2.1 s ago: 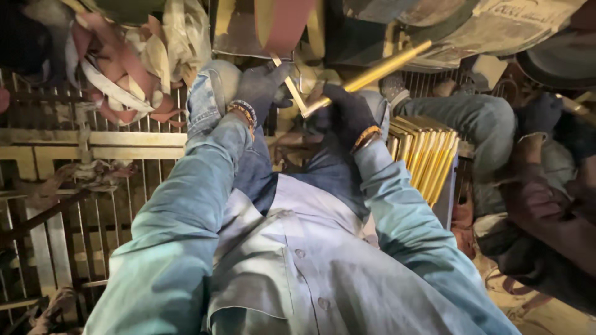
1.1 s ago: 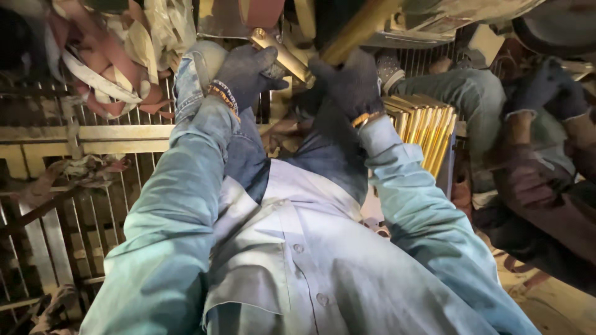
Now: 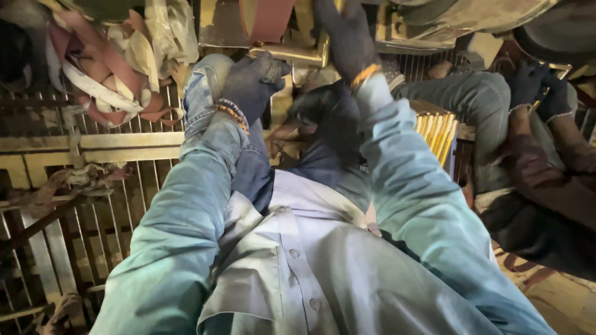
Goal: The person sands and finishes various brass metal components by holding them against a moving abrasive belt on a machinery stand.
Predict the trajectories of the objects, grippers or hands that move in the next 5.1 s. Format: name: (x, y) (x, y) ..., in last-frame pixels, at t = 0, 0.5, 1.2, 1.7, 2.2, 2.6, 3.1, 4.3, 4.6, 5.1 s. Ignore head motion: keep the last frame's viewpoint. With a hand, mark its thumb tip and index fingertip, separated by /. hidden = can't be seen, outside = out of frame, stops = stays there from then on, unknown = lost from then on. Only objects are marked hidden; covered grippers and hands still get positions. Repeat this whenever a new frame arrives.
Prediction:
L-shaped brass handle: (317, 54) (327, 115) (297, 49) (320, 72) (320, 53) (291, 48) (276, 48) (299, 55) (312, 75) (340, 103)
left hand: (278, 74)/(275, 65) (266, 84)/(274, 82) (254, 49)/(270, 61) (246, 52)/(267, 63) (249, 47)/(263, 49) (245, 63)/(244, 50) (210, 35)/(229, 48) (238, 51)/(250, 60) (242, 82)/(224, 45) (247, 109)/(243, 92)
right hand: (331, 30)/(317, 7) (323, 119)/(331, 100) (318, 19)/(311, 17) (325, 53)/(323, 47) (307, 69)/(310, 61) (291, 55)/(302, 32) (272, 57)/(283, 51) (293, 62)/(302, 39) (307, 89)/(319, 62) (306, 117)/(307, 102)

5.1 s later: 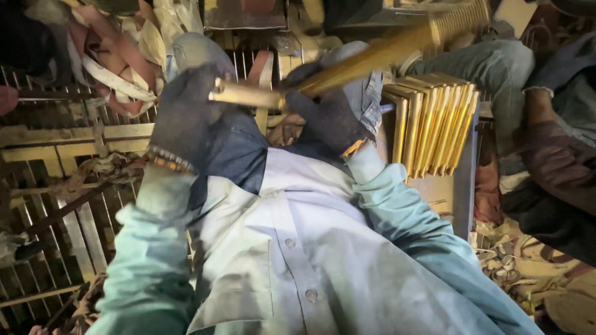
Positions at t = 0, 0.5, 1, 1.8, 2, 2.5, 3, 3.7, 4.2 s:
L-shaped brass handle: (326, 79) (281, 40) (274, 30) (293, 32) (279, 28) (268, 32) (277, 54) (283, 27) (276, 13)
left hand: (222, 90)/(218, 72) (241, 56)/(240, 59) (233, 34)/(237, 37) (250, 30)/(252, 35) (242, 28)/(247, 33) (231, 29)/(234, 32) (237, 62)/(243, 59) (241, 30)/(251, 31) (236, 18)/(253, 27)
right hand: (290, 98)/(292, 80) (310, 34)/(308, 11) unknown

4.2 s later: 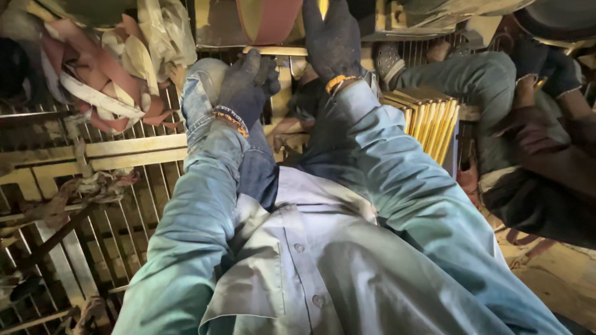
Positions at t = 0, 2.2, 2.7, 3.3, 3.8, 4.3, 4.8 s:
L-shaped brass handle: (291, 50) outside outside outside outside outside outside
left hand: (252, 54)/(267, 61) outside outside outside outside outside outside

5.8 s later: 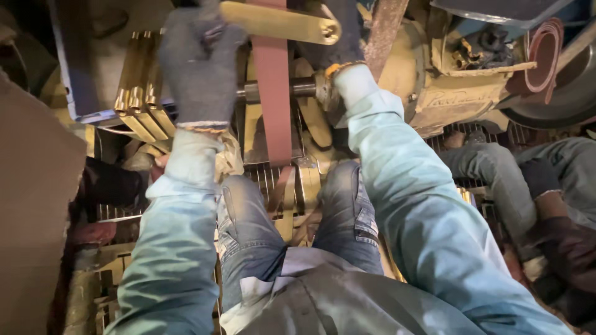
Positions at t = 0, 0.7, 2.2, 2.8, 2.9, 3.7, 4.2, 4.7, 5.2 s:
L-shaped brass handle: (284, 24) (275, 76) (293, 176) (289, 172) (288, 172) (287, 169) (293, 169) (300, 183) (321, 200)
left hand: (239, 30)/(217, 18) (228, 85)/(207, 76) (274, 205)/(260, 179) (254, 174)/(267, 177) (254, 173)/(269, 176) (254, 173)/(269, 177) (257, 172)/(268, 172) (255, 201)/(259, 189) (288, 240)/(294, 207)
right hand: (315, 31)/outside (321, 55)/(306, 18) (297, 190)/(301, 171) (292, 178)/(303, 162) (292, 177)/(301, 160) (296, 171)/(298, 156) (296, 169)/(299, 155) (318, 176)/(303, 169) (336, 193)/(317, 171)

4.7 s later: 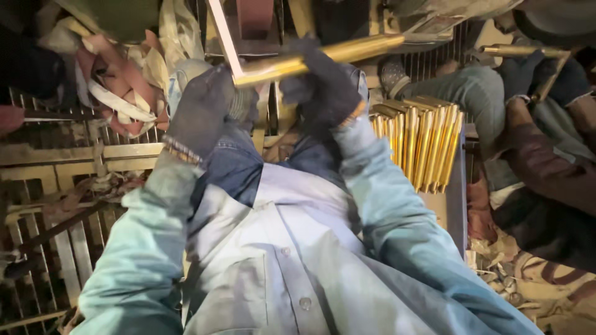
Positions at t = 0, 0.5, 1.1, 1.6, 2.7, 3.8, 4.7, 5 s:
L-shaped brass handle: (289, 66) (328, 87) (236, 80) (218, 50) (206, 50) (215, 94) outside outside
left hand: (230, 82)/(235, 68) (274, 132)/(287, 91) (211, 66)/(223, 61) (193, 29)/(205, 38) (194, 33)/(207, 41) (249, 113)/(237, 90) outside outside
right hand: (313, 59)/(293, 49) (354, 70)/(326, 40) (324, 69)/(317, 79) (281, 53)/(268, 51) (259, 81)/(257, 63) (309, 103)/(305, 85) (234, 101)/(226, 91) (230, 84)/(230, 91)

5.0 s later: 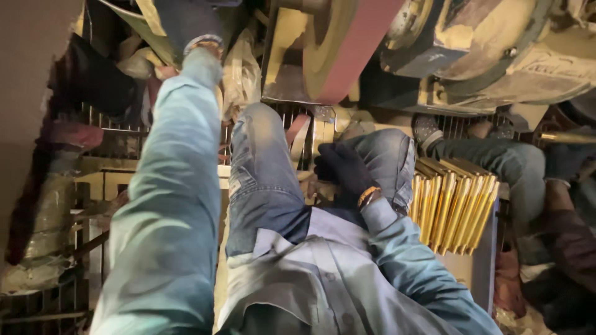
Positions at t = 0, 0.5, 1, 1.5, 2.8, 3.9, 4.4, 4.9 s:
L-shaped brass handle: (151, 17) (210, 30) stops
L-shaped brass handle: hidden hidden (418, 228) (407, 204) (394, 174) (331, 118) (326, 118) (345, 125)
left hand: outside/(190, 5) (222, 73)/(243, 91) (320, 168)/(322, 164) (319, 180)/(314, 170) (364, 170)/(368, 160) (316, 115)/(317, 117) (308, 114)/(310, 126) (323, 119)/(323, 124)
right hand: (323, 149)/(318, 153) (324, 158)/(310, 159) (299, 225)/(304, 181) (395, 218)/(409, 211) (383, 192)/(397, 155) (340, 118)/(336, 111) (331, 120)/(335, 102) (354, 129)/(362, 111)

